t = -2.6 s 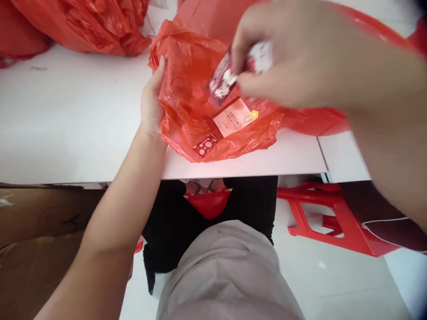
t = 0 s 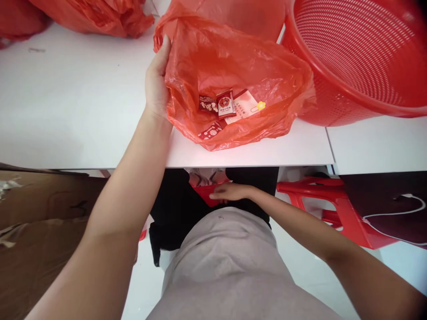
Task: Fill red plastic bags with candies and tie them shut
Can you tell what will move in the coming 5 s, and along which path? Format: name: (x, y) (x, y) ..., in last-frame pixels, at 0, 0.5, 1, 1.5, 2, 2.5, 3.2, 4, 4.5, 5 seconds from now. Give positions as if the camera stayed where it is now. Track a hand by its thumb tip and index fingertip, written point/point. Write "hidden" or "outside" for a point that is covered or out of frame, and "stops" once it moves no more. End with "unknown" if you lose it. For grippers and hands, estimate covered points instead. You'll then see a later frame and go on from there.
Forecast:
red plastic bag: (230, 85) (227, 88) (227, 90) (220, 99) (222, 103) (223, 101) (222, 113) (239, 67) hidden hidden
red plastic colander basket: (360, 53) (360, 53) (360, 53) (360, 53) (360, 53) (360, 53) (362, 48) (419, 19) stops
red patterned candy packet: hidden hidden hidden (373, 83) hidden hidden (208, 107) (215, 93) hidden hidden
left hand: (169, 38)/(197, 29) (174, 39)/(199, 30) (173, 37)/(197, 26) (178, 32)/(195, 32) (179, 36)/(192, 33) (175, 40)/(192, 36) (172, 35)/(188, 32) outside/(126, 12) unknown
right hand: (210, 199)/(217, 202) (233, 189)/(240, 196) (235, 189)/(238, 192) (365, 58)/(363, 46) unknown

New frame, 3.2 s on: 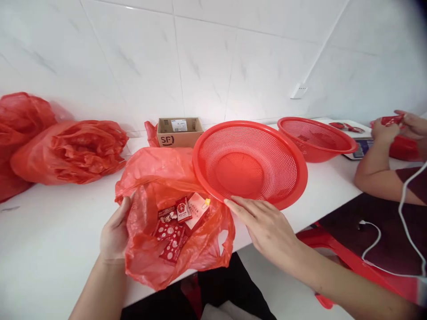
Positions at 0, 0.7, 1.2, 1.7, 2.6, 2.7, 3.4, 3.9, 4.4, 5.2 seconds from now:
red plastic bag: (177, 231) (168, 231) (184, 225) (161, 236) (122, 290) (128, 278) (181, 256) (170, 237) (177, 233) (175, 213)
red plastic colander basket: (249, 166) (258, 156) stops
left hand: (135, 198)/(146, 191) (88, 216)/(102, 215) outside unknown
right hand: (254, 218)/(228, 202) (249, 200)/(235, 211) (264, 115)/(249, 118) (246, 102)/(236, 103) unknown

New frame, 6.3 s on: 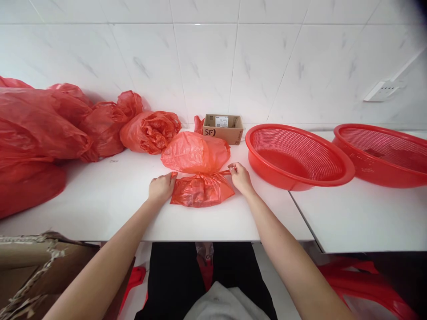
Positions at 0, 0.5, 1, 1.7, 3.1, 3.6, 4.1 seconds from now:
red plastic bag: (202, 189) (212, 186) (175, 204) (110, 165) stops
red plastic bag: (196, 152) (196, 152) (196, 152) (196, 152) (194, 181) (178, 214) (217, 200)
left hand: (179, 181)/(174, 179) (204, 177)/(206, 173) (173, 197)/(176, 193) (123, 151)/(120, 146) (178, 176)/(185, 180) unknown
right hand: (231, 169)/(227, 169) (230, 169)/(230, 169) (229, 168)/(229, 170) (228, 169)/(228, 171) (208, 216)/(196, 214) (216, 190)/(210, 182) (236, 190)/(220, 175)

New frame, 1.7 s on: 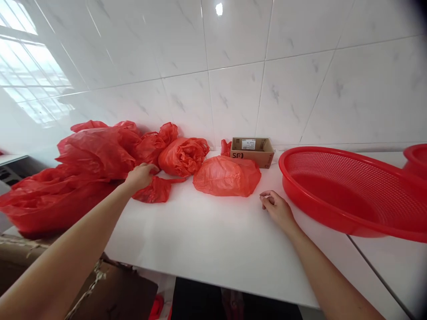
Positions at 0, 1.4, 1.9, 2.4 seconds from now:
red plastic bag: (227, 176) (226, 212) (211, 252) (255, 242)
left hand: (161, 175)/(159, 170) (210, 204)/(215, 209) unknown
right hand: (261, 198)/(261, 199) (249, 266)/(235, 261) (252, 227)/(244, 215) (277, 229)/(255, 207)

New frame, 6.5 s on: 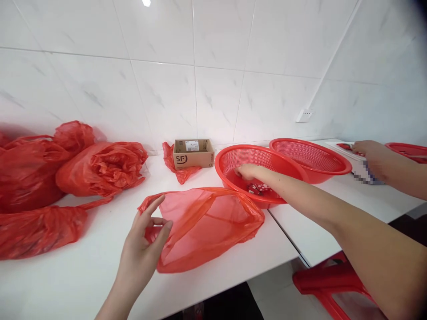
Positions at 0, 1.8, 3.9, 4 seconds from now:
red plastic bag: (204, 227) (179, 215) stops
red and gold candy packets: (252, 185) (179, 220) stops
red candy packet with white pattern: (262, 188) (254, 187) (197, 212) (197, 212)
left hand: (175, 219)/(162, 198) (153, 217)/(134, 197) stops
right hand: (236, 171)/(242, 176) (252, 192)/(252, 190) (240, 192)/(236, 190) (241, 186)/(237, 183)

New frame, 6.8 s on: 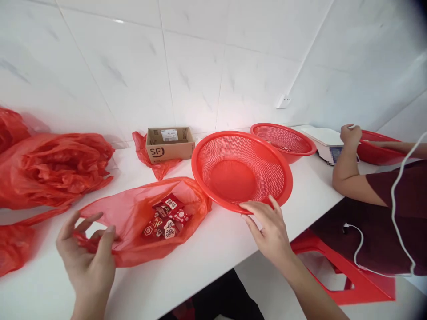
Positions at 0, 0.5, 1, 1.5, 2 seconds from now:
red plastic bag: (150, 220) (147, 226) (133, 220) outside (112, 278)
red plastic colander basket: (242, 172) (241, 161) stops
red and gold candy packets: (153, 228) (150, 230) (133, 244) (78, 309) hidden
red candy packet with white pattern: (179, 215) (178, 218) (168, 227) (142, 296) hidden
dark red and white candy packet: (168, 229) (166, 232) (155, 240) outside hidden
left hand: (122, 227)/(76, 209) (85, 261)/(87, 256) (7, 288)/(12, 278) outside unknown
right hand: (249, 215)/(243, 206) (212, 200)/(208, 191) (203, 172)/(187, 170) (194, 215)/(185, 193) (213, 186)/(221, 184)

